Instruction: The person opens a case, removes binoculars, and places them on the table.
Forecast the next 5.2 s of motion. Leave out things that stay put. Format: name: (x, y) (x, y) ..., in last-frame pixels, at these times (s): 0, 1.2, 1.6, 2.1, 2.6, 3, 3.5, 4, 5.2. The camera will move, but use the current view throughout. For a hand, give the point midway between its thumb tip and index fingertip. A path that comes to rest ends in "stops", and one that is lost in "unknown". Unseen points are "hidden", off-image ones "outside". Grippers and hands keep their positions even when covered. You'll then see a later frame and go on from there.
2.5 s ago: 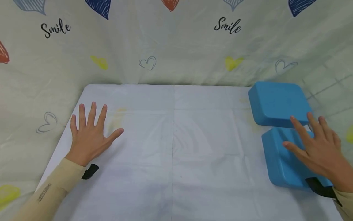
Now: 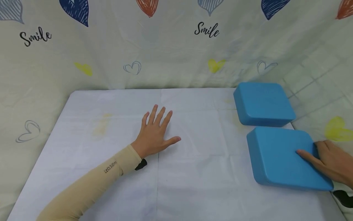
blue case lid: (291, 157) (264, 157) (259, 157) (244, 158) (231, 156) (220, 155) (210, 154) (200, 153) (175, 153)
blue case base: (287, 161) (262, 161) (256, 161) (242, 162) (230, 160) (219, 159) (210, 157) (200, 157) (176, 157)
left hand: (179, 126) (220, 150) (230, 161) (224, 161) (212, 154) (202, 153) (193, 152) (184, 153) (160, 156)
right hand: (316, 149) (290, 154) (282, 156) (268, 156) (256, 155) (247, 157) (236, 152) (226, 150) (201, 147)

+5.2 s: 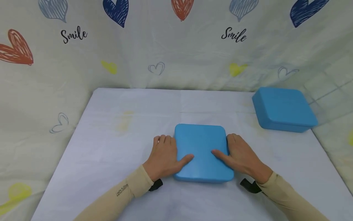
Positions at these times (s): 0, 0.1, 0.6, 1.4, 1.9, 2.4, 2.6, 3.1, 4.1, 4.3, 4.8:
blue case lid: (202, 152) (199, 150) (186, 147) (171, 143) (165, 139) (162, 136) (161, 135) (158, 134) (157, 134) (156, 134) (152, 132)
blue case base: (202, 155) (199, 154) (186, 150) (171, 147) (165, 143) (162, 140) (161, 139) (158, 138) (157, 138) (157, 137) (153, 136)
left hand: (187, 154) (185, 152) (172, 148) (156, 146) (151, 141) (148, 138) (147, 137) (143, 136) (142, 137) (142, 137) (138, 134)
right hand: (225, 148) (223, 147) (209, 144) (193, 140) (188, 137) (184, 134) (183, 133) (180, 131) (179, 132) (179, 131) (175, 128)

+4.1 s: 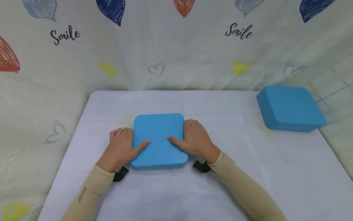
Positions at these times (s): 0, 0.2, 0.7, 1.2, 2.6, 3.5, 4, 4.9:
blue case lid: (159, 139) (159, 139) (154, 137) (153, 138) (152, 144) (152, 144) (153, 145) (153, 150)
blue case base: (160, 143) (160, 142) (155, 140) (154, 142) (154, 155) stops
left hand: (144, 142) (144, 143) (140, 140) (139, 140) (133, 133) (134, 135) (135, 136) (134, 141)

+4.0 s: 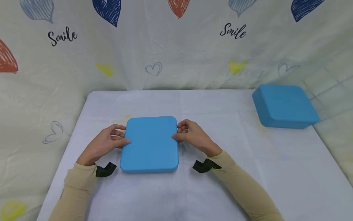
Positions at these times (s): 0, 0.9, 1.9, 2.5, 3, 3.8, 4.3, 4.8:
blue case lid: (150, 143) (150, 148) (150, 150) (148, 149) (147, 149) (146, 144) (146, 135) (146, 128)
left hand: (132, 135) (132, 140) (131, 142) (129, 141) (127, 140) (124, 135) (123, 127) (123, 119)
right hand: (180, 133) (180, 138) (180, 139) (177, 137) (177, 136) (176, 132) (177, 123) (176, 116)

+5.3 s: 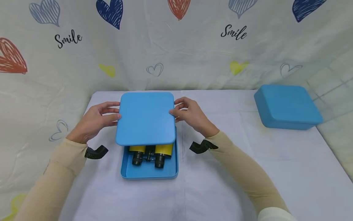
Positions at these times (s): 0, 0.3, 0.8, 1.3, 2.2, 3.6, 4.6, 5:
blue case lid: (146, 118) (147, 114) (148, 109) (149, 101) (151, 98) (153, 107) (153, 112) (153, 113)
left hand: (125, 109) (126, 105) (127, 99) (128, 93) (133, 92) (137, 103) (138, 108) (138, 108)
right hand: (176, 107) (177, 104) (176, 97) (177, 91) (176, 90) (177, 101) (177, 105) (177, 107)

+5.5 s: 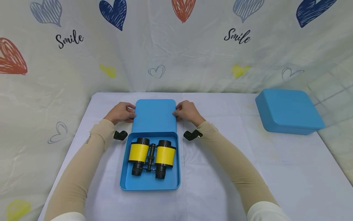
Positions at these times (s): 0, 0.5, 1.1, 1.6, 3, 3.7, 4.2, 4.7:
left hand: (140, 112) (140, 112) (135, 112) (132, 119) (136, 139) (131, 140) stops
right hand: (179, 111) (179, 111) (179, 110) (179, 114) (163, 144) (157, 155) (155, 162) (154, 165)

